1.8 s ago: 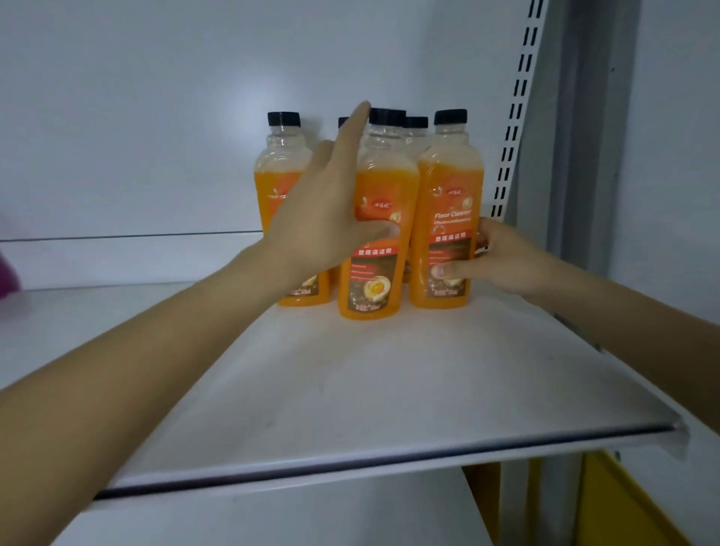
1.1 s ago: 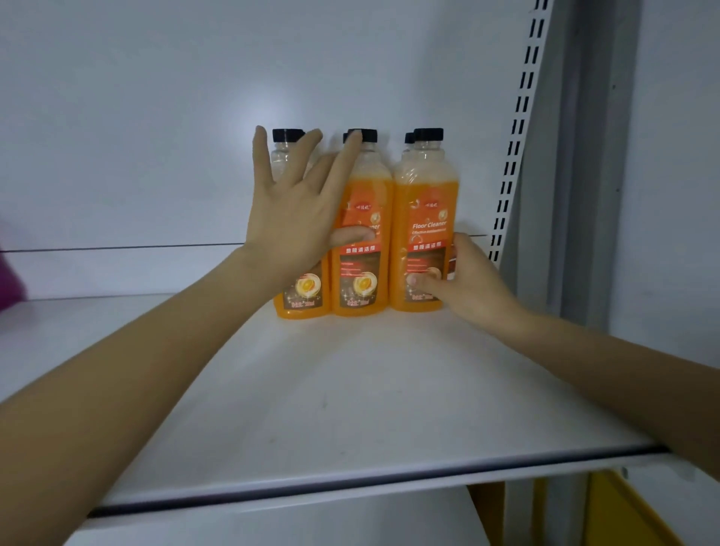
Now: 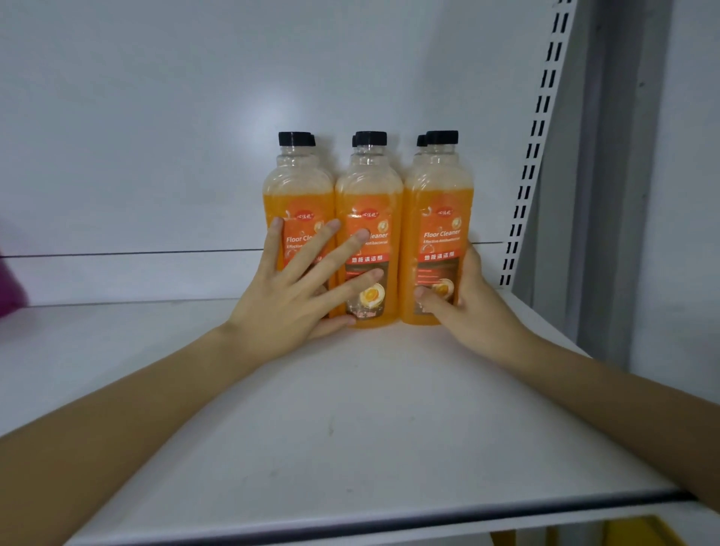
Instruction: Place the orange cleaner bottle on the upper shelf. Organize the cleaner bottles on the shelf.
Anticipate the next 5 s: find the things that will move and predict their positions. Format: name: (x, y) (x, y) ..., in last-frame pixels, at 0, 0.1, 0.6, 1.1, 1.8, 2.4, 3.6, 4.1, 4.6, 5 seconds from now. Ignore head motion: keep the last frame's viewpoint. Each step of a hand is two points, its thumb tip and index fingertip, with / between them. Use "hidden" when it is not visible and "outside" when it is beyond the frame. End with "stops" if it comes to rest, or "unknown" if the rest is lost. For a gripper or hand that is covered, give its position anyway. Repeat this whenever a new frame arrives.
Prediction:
tall orange floor cleaner bottle with black cap: (369, 234) (372, 239) (369, 236) (373, 232) (373, 235) (375, 232) (377, 236) (383, 236) (369, 250) (369, 250)
tall orange floor cleaner bottle with black cap: (436, 233) (439, 238) (436, 233) (442, 230) (440, 233) (443, 232) (442, 234) (448, 233) (432, 248) (432, 248)
left hand: (355, 310)/(375, 255) (353, 306)/(367, 252) (359, 288)/(349, 218) (364, 285)/(357, 216) (357, 286)/(358, 226) (374, 285)/(382, 228) (370, 290)/(381, 232) (375, 289)/(382, 230) (301, 280)/(318, 228) (61, 276)/(73, 218)
right hand: (411, 285)/(444, 228) (416, 287)/(464, 215) (414, 284)/(456, 207) (418, 282)/(453, 207) (430, 293)/(407, 239) (416, 276)/(482, 194) (420, 295)/(426, 226) (422, 295)/(426, 229) (378, 298)/(369, 237) (157, 344)/(158, 282)

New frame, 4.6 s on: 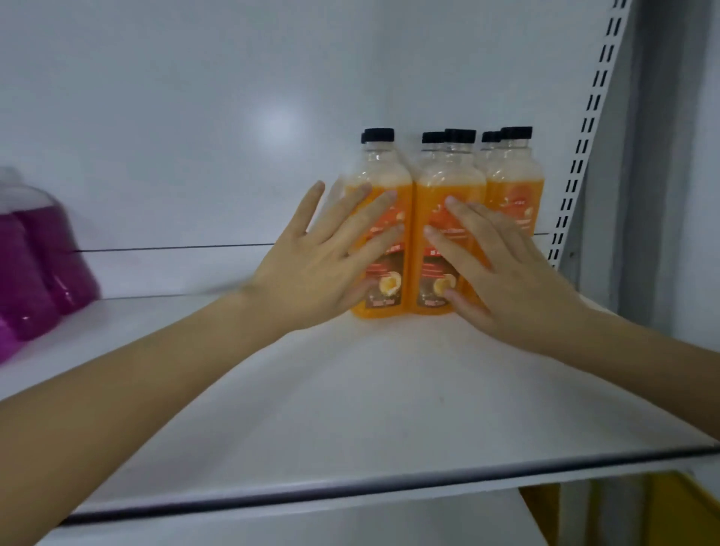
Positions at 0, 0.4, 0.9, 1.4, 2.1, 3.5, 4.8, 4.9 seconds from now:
left hand: (369, 267)/(387, 217) (164, 260)/(171, 207) outside outside outside outside outside outside
right hand: (444, 283)/(435, 226) (251, 325)/(247, 268) outside outside outside outside outside outside

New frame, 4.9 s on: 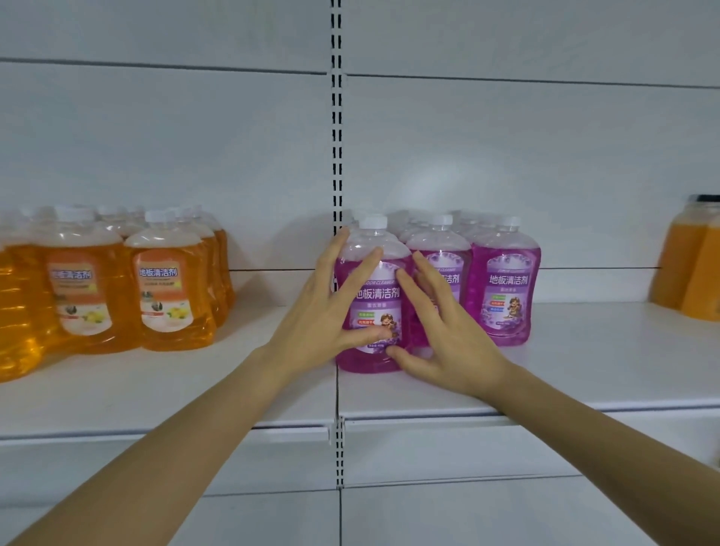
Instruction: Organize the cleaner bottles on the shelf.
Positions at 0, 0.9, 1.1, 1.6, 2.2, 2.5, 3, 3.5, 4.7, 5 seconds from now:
left hand: (389, 326)/(376, 246) (407, 306)/(398, 248) (408, 314)/(402, 257) (250, 307)/(258, 261) (86, 350)/(98, 313) (101, 329)/(105, 298) (95, 341)/(115, 271) (98, 323)/(113, 266) outside outside
right hand: (385, 343)/(397, 268) (427, 310)/(435, 249) (430, 315)/(440, 256) (324, 306)/(339, 237) (153, 322)/(183, 239) (154, 309)/(171, 229) (151, 324)/(147, 249) (145, 325)/(142, 248) outside outside

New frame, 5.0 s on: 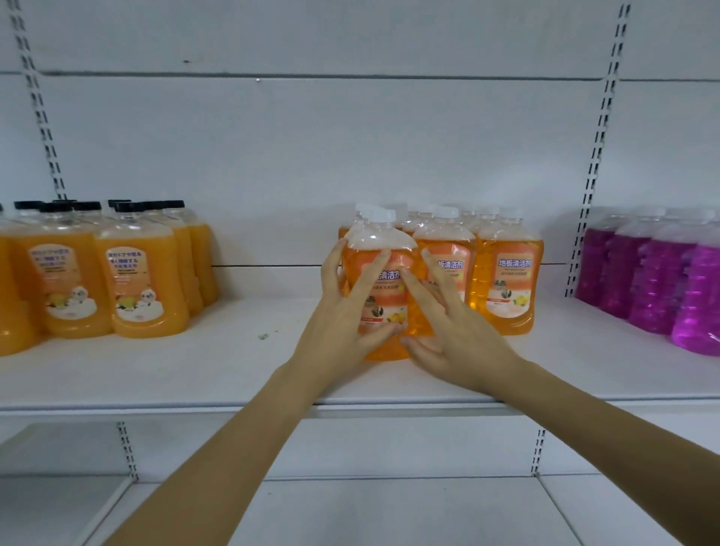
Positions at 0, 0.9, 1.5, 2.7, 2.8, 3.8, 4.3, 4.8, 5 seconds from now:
left hand: (406, 320)/(393, 251) (452, 279)/(445, 243) (445, 290)/(442, 246) (431, 304)/(455, 238) (438, 303)/(457, 241) (72, 314)/(79, 289) (93, 310)/(111, 275) (109, 300)/(124, 264) (95, 302)/(119, 269)
right hand: (397, 335)/(401, 265) (468, 280)/(468, 237) (463, 303)/(464, 251) (482, 292)/(514, 225) (484, 288)/(515, 225) (186, 327)/(167, 279) (141, 321)/(114, 249) (133, 313)/(104, 246) (130, 317)/(91, 251)

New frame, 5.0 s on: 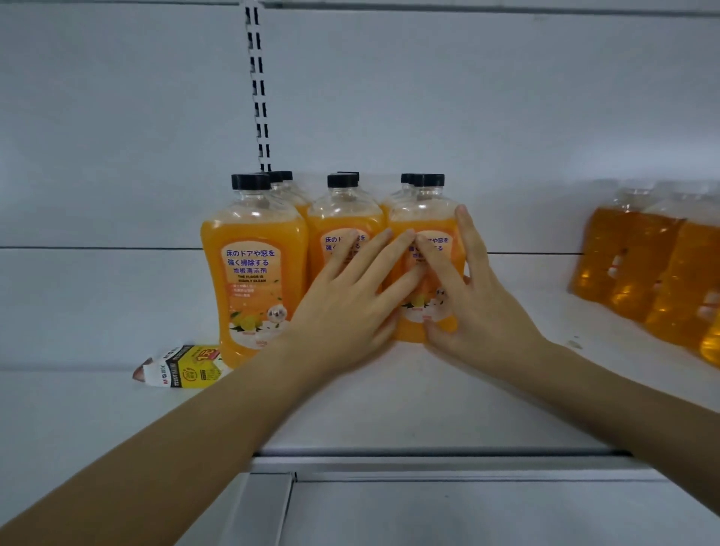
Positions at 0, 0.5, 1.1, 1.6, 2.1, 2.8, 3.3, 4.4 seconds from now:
left hand: (398, 298)/(411, 257) (387, 292)/(399, 256) (354, 291)/(356, 246) (280, 329)/(284, 231) (302, 342)/(279, 232) (289, 340)/(256, 239) (285, 341)/(258, 240) (329, 308)/(338, 248)
right hand: (420, 316)/(422, 235) (417, 301)/(425, 234) (423, 331)/(414, 257) (370, 338)/(346, 268) (348, 329)/(327, 257) (355, 335)/(336, 264) (355, 325)/(334, 262) (367, 307)/(378, 241)

